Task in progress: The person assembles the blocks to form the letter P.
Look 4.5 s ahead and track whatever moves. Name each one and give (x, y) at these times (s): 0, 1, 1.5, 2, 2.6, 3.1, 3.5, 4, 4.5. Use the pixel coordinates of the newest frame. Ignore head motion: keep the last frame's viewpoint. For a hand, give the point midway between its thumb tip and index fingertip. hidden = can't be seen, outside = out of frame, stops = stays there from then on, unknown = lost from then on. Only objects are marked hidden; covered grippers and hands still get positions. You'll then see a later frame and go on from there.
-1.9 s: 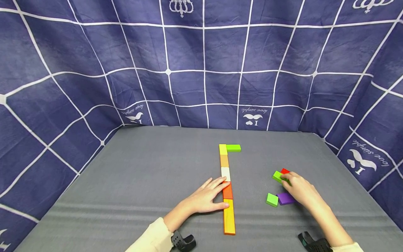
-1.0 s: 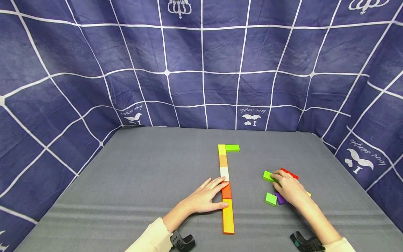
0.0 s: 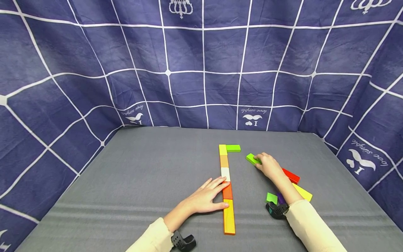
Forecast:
long lime green block: (253, 160) (247, 152) stops
red rectangular block: (291, 176) (291, 176) (291, 176) (291, 176) (286, 173) (285, 171) (270, 164) (262, 159) (260, 160)
right hand: (255, 162) (248, 154) (249, 153) (260, 154) (282, 174) (285, 175) (270, 165) (262, 161) (260, 161)

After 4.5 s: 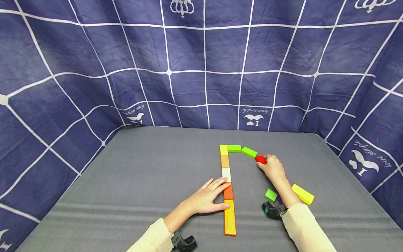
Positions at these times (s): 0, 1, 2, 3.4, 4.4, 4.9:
bright yellow rectangular block: (303, 194) (303, 194) (300, 194) (283, 183) (264, 179) (262, 177)
right hand: (262, 162) (267, 160) (297, 187) (282, 184) (264, 181) (261, 177)

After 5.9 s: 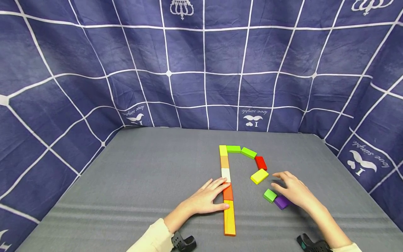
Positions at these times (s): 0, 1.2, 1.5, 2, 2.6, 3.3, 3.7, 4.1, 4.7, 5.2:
small square green block: (269, 195) (245, 181) (237, 177) (235, 177) stops
purple rectangular block: (281, 202) (281, 202) (281, 202) (281, 202) (281, 202) (284, 202) (284, 204) (268, 198) (248, 181) (248, 178)
right hand: (272, 183) (244, 184) (236, 179) (233, 179) (245, 180) (276, 199) (281, 210) (266, 203) (246, 185) (246, 180)

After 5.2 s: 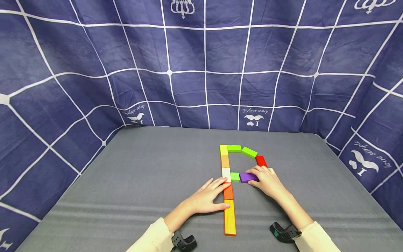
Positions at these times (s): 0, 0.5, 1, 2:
right hand: (247, 180) (261, 164) (263, 160) (268, 171)

